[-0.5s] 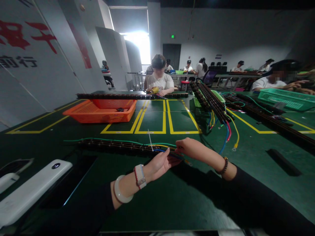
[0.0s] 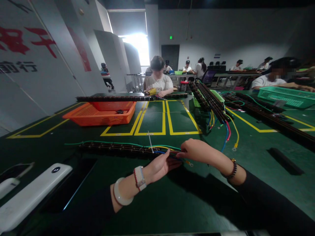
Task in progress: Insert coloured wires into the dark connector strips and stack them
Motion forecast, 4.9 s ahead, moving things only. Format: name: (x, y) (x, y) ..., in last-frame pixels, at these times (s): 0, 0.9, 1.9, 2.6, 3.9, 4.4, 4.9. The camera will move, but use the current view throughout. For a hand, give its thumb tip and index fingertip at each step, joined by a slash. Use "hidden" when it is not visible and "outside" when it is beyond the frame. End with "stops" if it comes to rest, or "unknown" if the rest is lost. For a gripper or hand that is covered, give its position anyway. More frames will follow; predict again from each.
left hand: (171, 150)/(178, 152) (170, 151)/(176, 158) (173, 152)/(183, 165) (177, 155)/(184, 167) (173, 151)/(183, 158) (168, 151)/(171, 152) (167, 148)/(172, 151)
right hand: (178, 155)/(184, 155) (180, 152)/(183, 151) (176, 153)/(175, 156) (168, 151)/(166, 141) (168, 151)/(168, 151) (168, 154)/(170, 154) (168, 152)/(170, 153)

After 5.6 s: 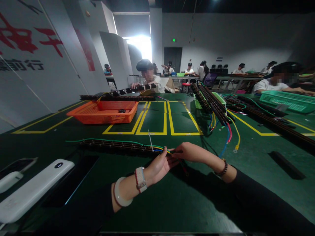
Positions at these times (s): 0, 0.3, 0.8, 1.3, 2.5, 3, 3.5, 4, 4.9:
left hand: (168, 147)/(175, 150) (168, 147)/(176, 152) (169, 148)/(176, 151) (168, 147)/(175, 152) (170, 148)/(177, 152) (170, 150)/(175, 152) (170, 150)/(176, 155) (169, 150)/(175, 155) (171, 149)/(183, 171)
right hand: (173, 156)/(179, 160) (170, 152)/(177, 158) (172, 152)/(177, 154) (176, 143)/(178, 145) (177, 146)/(178, 147) (175, 155)/(180, 154) (178, 149)/(181, 149) (170, 154)/(174, 151) (175, 154)/(176, 155)

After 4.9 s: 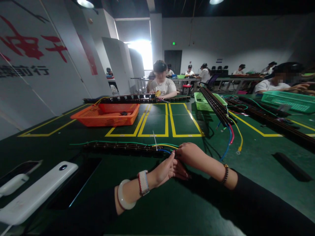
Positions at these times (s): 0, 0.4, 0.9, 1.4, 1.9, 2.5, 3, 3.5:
dark connector strip with white cable tie and long green wire: (126, 149) (126, 148) (127, 146) (185, 123) (220, 93) (209, 94) (202, 101) (202, 102)
left hand: (174, 151)/(186, 173) (183, 161)/(190, 186) (183, 161)/(187, 185) (181, 160)/(186, 183) (183, 159)/(186, 182) (181, 160)/(186, 181) stops
right hand: (178, 156)/(179, 157) (164, 156)/(165, 143) (159, 150)/(163, 142) (216, 125)/(216, 115) (242, 91)/(251, 84) (215, 87)/(217, 93) (203, 101)/(206, 102) (201, 101)/(204, 99)

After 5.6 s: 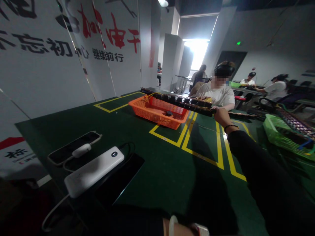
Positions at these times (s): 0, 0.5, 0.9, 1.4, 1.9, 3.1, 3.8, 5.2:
dark connector strip with red, yellow and blue wires: (176, 102) (175, 112) (176, 108) stops
dark connector strip with yellow, green and blue wires: (183, 100) (183, 100) (182, 106) (181, 105) hidden (188, 96) (210, 131) (255, 174)
right hand: (215, 114)/(214, 110) (205, 128)/(208, 121) (207, 118)/(210, 113) (204, 112)/(211, 105) unknown

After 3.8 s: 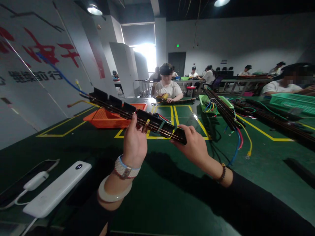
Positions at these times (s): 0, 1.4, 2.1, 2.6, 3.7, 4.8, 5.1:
dark connector strip with yellow, green and blue wires: (137, 117) (177, 131) (142, 153) (140, 150) (139, 149) (141, 150) (139, 150)
left hand: (136, 114)/(139, 112) (162, 141)/(168, 126) (138, 159)/(148, 150) (208, 206)/(198, 209) (184, 159)/(192, 164) stops
right hand: (173, 141)/(178, 128) (201, 141)/(190, 138) (193, 153)/(192, 155) (181, 165)/(178, 160) (181, 164)/(181, 165) (188, 154)/(186, 154) (186, 152)/(187, 156)

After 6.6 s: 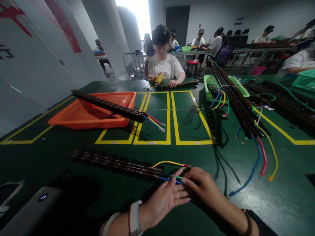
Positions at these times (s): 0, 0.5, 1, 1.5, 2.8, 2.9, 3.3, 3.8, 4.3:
dark connector strip with yellow, green and blue wires: (118, 165) (115, 163) (114, 164) (114, 165) (114, 159) stops
left hand: (175, 175)/(183, 169) (174, 177)/(183, 180) (174, 177)/(186, 187) (174, 176)/(185, 180) (194, 176)/(197, 184) (197, 176)/(200, 186) (192, 173)/(198, 180) (186, 170)/(194, 170) (177, 167)/(180, 166)
right hand: (183, 179)/(183, 182) (183, 174)/(185, 177) (183, 169)/(183, 168) (186, 178)/(187, 176) (181, 165)/(178, 149) (177, 166)/(173, 146) (171, 166)/(172, 163) (171, 165)/(174, 167) (177, 170)/(169, 161)

